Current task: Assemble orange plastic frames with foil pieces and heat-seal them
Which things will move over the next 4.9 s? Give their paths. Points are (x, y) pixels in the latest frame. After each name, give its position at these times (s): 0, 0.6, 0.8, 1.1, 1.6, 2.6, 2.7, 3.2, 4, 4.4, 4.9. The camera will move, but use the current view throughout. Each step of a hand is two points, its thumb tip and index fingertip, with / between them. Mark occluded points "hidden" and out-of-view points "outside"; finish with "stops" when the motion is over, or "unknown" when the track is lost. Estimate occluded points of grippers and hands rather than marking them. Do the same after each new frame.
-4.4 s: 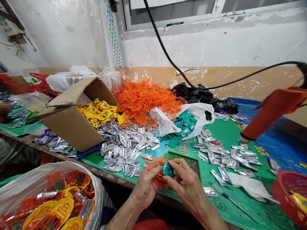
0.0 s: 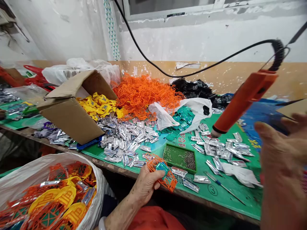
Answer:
orange plastic lattice frame: (162, 173) (155, 170) (155, 168) (156, 168) (158, 169) (162, 177) (163, 178) (164, 179) (166, 176) stops
teal plastic cap piece: (162, 169) (158, 168) (159, 169) (160, 169) (162, 171) (163, 173) (164, 175) (165, 175) (167, 173) stops
orange corded electric screwdriver: (242, 102) (242, 102) (242, 102) (242, 102) (242, 102) (242, 102) (242, 102) (223, 103) (190, 119) stops
left hand: (167, 172)/(164, 165) (161, 171)/(160, 163) (163, 172)/(163, 164) (163, 171)/(163, 168) (164, 175)/(166, 171) (165, 174)/(168, 174) (167, 176)/(170, 177) (168, 178)/(171, 174) (170, 175)/(171, 174) (169, 174)/(171, 171) (169, 172)/(170, 172)
right hand: (252, 122)/(294, 105) (170, 173)/(173, 161) (161, 177)/(161, 165) (162, 175)/(161, 164) (165, 178)/(163, 168) unknown

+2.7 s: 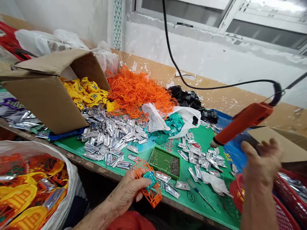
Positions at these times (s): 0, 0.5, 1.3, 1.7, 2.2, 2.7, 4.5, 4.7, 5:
orange corded electric screwdriver: (241, 123) (220, 119) (187, 128) (186, 129) (187, 129) (186, 129) (193, 128) (191, 128) (188, 128)
left hand: (152, 181)/(154, 182) (152, 183)/(156, 179) (154, 180)/(155, 179) (154, 179)/(155, 176) (154, 177)/(154, 177) (154, 177)/(154, 176) (155, 176)/(155, 176) stops
right hand: (240, 143)/(261, 137) (204, 125)/(207, 117) (174, 131)/(179, 127) (172, 132)/(176, 132) (173, 132)/(176, 131) (172, 132)/(175, 130) (177, 131)/(179, 133) (175, 132)/(178, 132) (172, 131)/(174, 132)

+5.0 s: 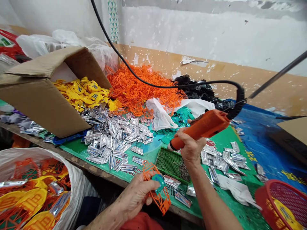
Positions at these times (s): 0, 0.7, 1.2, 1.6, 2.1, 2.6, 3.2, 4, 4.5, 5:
orange corded electric screwdriver: (200, 129) (198, 130) (198, 131) (197, 131) (201, 131) (197, 132) (196, 131) (228, 170) (230, 171) (231, 173)
right hand: (180, 131)/(183, 132) (177, 133)/(179, 133) (177, 134)/(179, 134) (177, 134)/(179, 134) (180, 134)/(182, 134) (177, 134)/(179, 134) (176, 134)/(179, 134) (189, 169)/(204, 144) (184, 170)/(199, 146) (184, 170)/(199, 149)

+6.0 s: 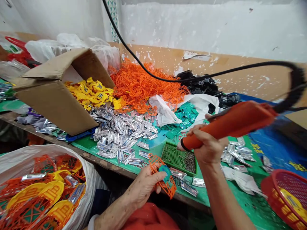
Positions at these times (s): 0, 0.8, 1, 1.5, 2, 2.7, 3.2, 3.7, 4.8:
orange corded electric screwdriver: (226, 125) (204, 126) (202, 125) (220, 124) (237, 149) (233, 150) (235, 154) (239, 146) (205, 129)
left hand: (168, 172)/(168, 172) (167, 170)/(168, 170) (167, 169)/(167, 170) (165, 170)/(163, 168) (164, 170)/(163, 167) (164, 169)/(162, 166) (164, 171)/(164, 171) (165, 171)/(164, 171) (164, 169)/(164, 168)
right hand: (195, 130)/(204, 119) (181, 130)/(186, 129) (180, 130)/(183, 129) (191, 129)/(197, 122) (205, 153)/(212, 132) (202, 155)/(211, 140) (199, 157)/(208, 137) (202, 147)/(211, 130) (182, 133)/(184, 133)

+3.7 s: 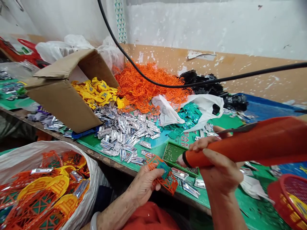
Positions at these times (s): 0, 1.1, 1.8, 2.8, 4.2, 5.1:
orange plastic lattice frame: (163, 174) (164, 172) (163, 173) (162, 173) (161, 177) (144, 220)
teal plastic cap piece: (163, 169) (164, 168) (163, 168) (163, 168) (164, 171) (152, 214)
left hand: (167, 170)/(166, 170) (166, 168)/(166, 167) (165, 167)/(165, 166) (165, 167)/(166, 167) (167, 169)/(165, 171) (152, 214)/(152, 194)
right hand: (205, 147)/(215, 130) (185, 132)/(187, 133) (211, 148)/(220, 126) (203, 165)/(209, 138) (194, 169)/(205, 142) unknown

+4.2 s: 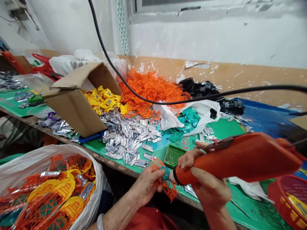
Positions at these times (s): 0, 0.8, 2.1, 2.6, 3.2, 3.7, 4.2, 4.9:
orange plastic lattice frame: (164, 180) (149, 219) (140, 187) (141, 186) (145, 190) (151, 194) (153, 187) (153, 186)
teal plastic cap piece: (166, 173) (156, 212) (142, 187) (143, 185) (148, 186) (156, 192) (158, 185) (157, 183)
silver foil piece with red print: (180, 177) (180, 177) (180, 177) (180, 177) (178, 174) (176, 173) (165, 188) (162, 184)
left hand: (168, 171)/(167, 174) (156, 212)/(155, 194) (139, 170)/(142, 170) (143, 171)/(144, 169) (143, 173)/(147, 171) (151, 183)/(154, 179) (150, 175)/(155, 175) (150, 174)/(154, 171)

